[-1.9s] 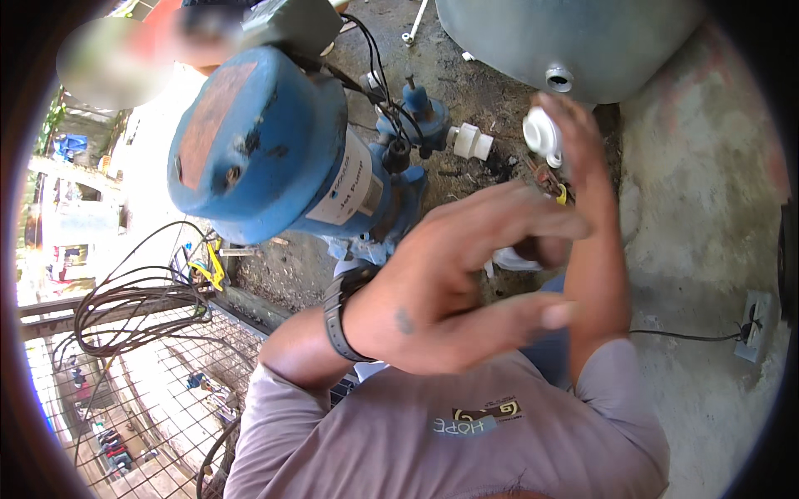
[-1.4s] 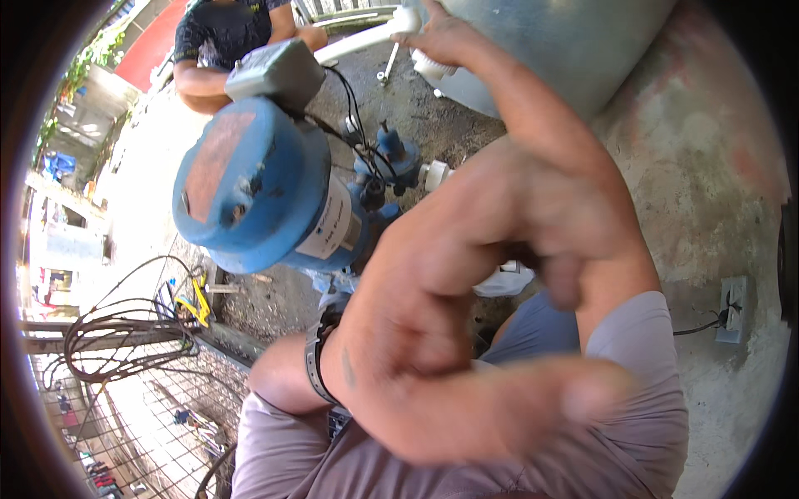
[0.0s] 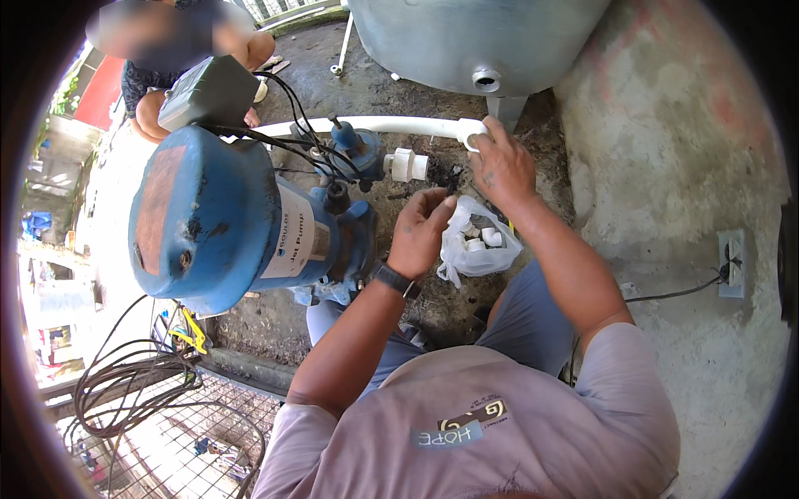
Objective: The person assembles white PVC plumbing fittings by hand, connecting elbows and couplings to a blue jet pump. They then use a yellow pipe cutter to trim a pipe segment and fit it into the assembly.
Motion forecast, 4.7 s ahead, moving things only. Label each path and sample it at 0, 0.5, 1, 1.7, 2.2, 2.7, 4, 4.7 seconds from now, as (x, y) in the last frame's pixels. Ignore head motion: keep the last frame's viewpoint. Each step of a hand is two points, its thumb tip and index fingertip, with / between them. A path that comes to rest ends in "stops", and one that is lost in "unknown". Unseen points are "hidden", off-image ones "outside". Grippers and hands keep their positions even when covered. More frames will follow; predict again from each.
long white PVC pipe with elbow: (375, 124) (412, 135) (417, 142) (421, 144) (424, 140) (415, 139) (438, 176) (440, 179)
left hand: (452, 202)/(448, 194) (468, 128)/(479, 134) (465, 140)/(478, 142) (446, 147)/(454, 148) (453, 141)/(457, 140) (458, 143)/(460, 142) (408, 176)/(415, 168) (403, 177)/(416, 169)
right hand: (477, 154)/(477, 143) (490, 177)/(495, 165) (491, 157)/(488, 161) (495, 170)/(498, 144) (494, 159)/(498, 128) (493, 155)/(496, 121) (489, 191)/(503, 161) (483, 199)/(503, 165)

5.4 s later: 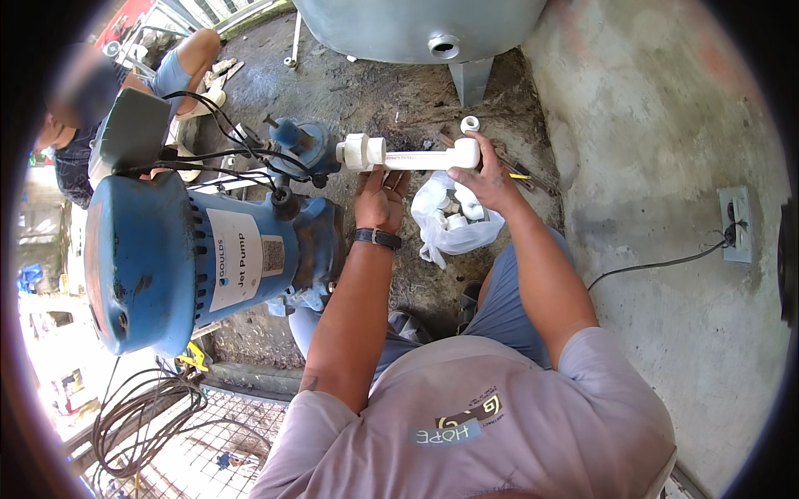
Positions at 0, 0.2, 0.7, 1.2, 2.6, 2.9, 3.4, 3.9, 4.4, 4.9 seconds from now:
white PVC union coupling: (467, 196) (469, 195) (468, 192) (468, 190) (492, 188) stops
right hand: (451, 173)/(470, 135) (454, 169)/(468, 137) (454, 172)/(469, 139) (456, 165)/(468, 140) (480, 162)/(482, 141) (482, 162)/(482, 142) (483, 158)/(482, 143) (484, 154)/(480, 144) stops

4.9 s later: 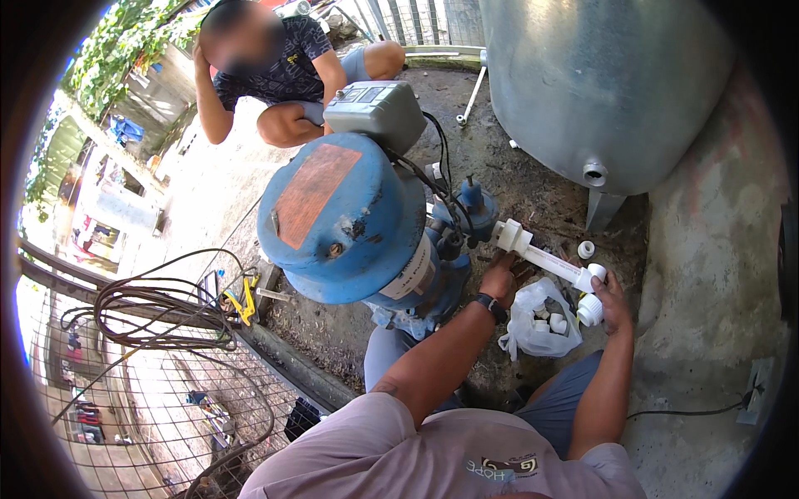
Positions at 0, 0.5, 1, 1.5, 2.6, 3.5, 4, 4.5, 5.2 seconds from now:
long white PVC pipe with elbow: (539, 257) (540, 258) (541, 258) (540, 257) (524, 262) stops
left hand: (513, 252)/(517, 243) (512, 252)/(516, 243) (511, 252)/(516, 244) (511, 249)/(515, 241) (488, 245)/(504, 242) (503, 256)/(498, 244) (499, 252)/(496, 242) (500, 250)/(494, 240) (502, 253)/(500, 244)
right hand: (595, 277)/(593, 269) (594, 277)/(592, 269) (594, 277)/(594, 269) (592, 280)/(592, 267) (587, 284)/(587, 271) (582, 287)/(581, 273) stops

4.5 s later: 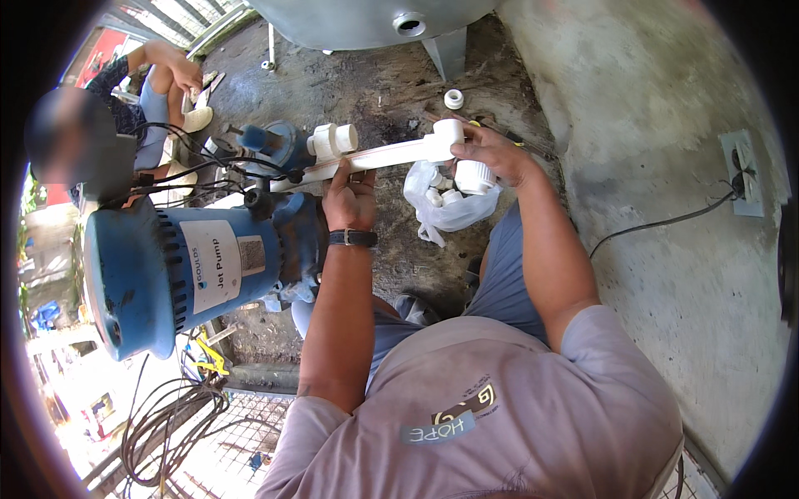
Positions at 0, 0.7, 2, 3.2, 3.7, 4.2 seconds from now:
right hand: (452, 150)/(443, 135) (458, 146)/(448, 133) (460, 141)/(448, 136) (460, 135)/(446, 133) (457, 149)/(443, 141) (459, 143)/(443, 138)

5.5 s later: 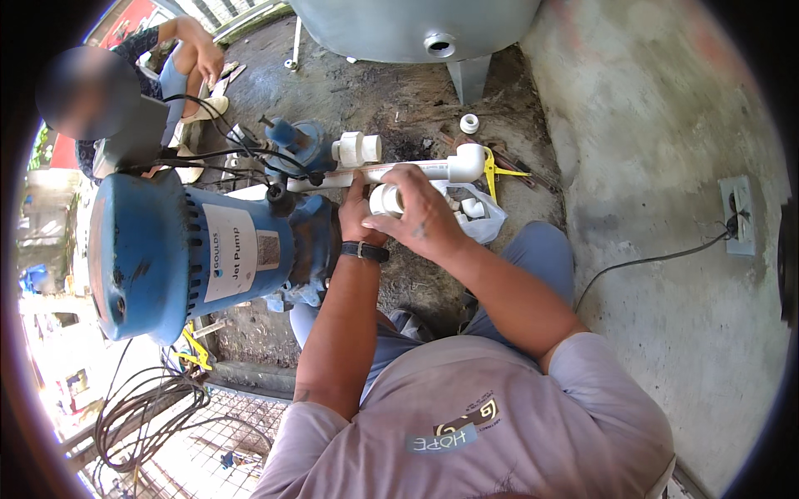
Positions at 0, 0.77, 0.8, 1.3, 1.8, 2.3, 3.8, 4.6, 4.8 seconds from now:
long white PVC pipe with elbow: (372, 173) (347, 182) (347, 181) (375, 175) (381, 175) (380, 176) (395, 169) (401, 163) (401, 163)
white PVC union coupling: (387, 201) (375, 201) (376, 200) (388, 200) (387, 206) (390, 207) (409, 197) (414, 190) (414, 190)
left hand: (359, 174)/(377, 168) (353, 174)/(376, 171) (353, 174)/(375, 171) (355, 171)/(372, 166) (351, 175)/(368, 170) (353, 176)/(369, 170) (369, 166)/(378, 161) stops
right hand: (370, 223)/(387, 179) (372, 215)/(373, 189) (372, 214)/(374, 188) (401, 198)/(410, 162) (488, 169)/(501, 168) (448, 152)/(455, 142) (476, 151)/(464, 149) (480, 144)/(466, 142) (480, 145)/(465, 144)

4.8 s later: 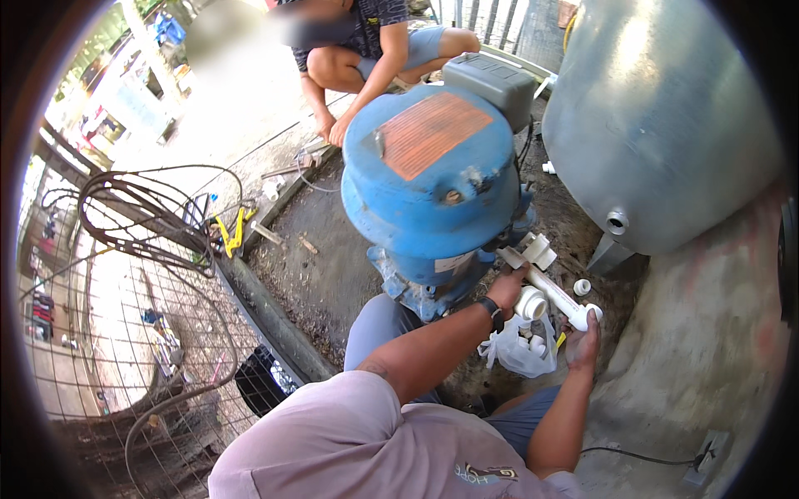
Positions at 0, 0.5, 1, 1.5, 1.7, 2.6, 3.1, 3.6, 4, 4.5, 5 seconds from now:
white PVC union coupling: (531, 303) (516, 303) (506, 297) (506, 297) (512, 299) (507, 295) (510, 298) (512, 298) (510, 297) (510, 298) (517, 307)
left hand: (526, 262)/(529, 263) (517, 264)/(522, 269) (509, 257)/(516, 264) (508, 256)/(517, 264) (513, 258)/(521, 264) (508, 254)/(518, 262) (511, 258)/(518, 263) (512, 259)/(519, 263) (510, 256)/(519, 264) (510, 257)/(519, 264) (524, 266)/(531, 274)
right hand: (594, 312)/(583, 303) (582, 312)/(581, 299) (579, 309)/(575, 304) stops

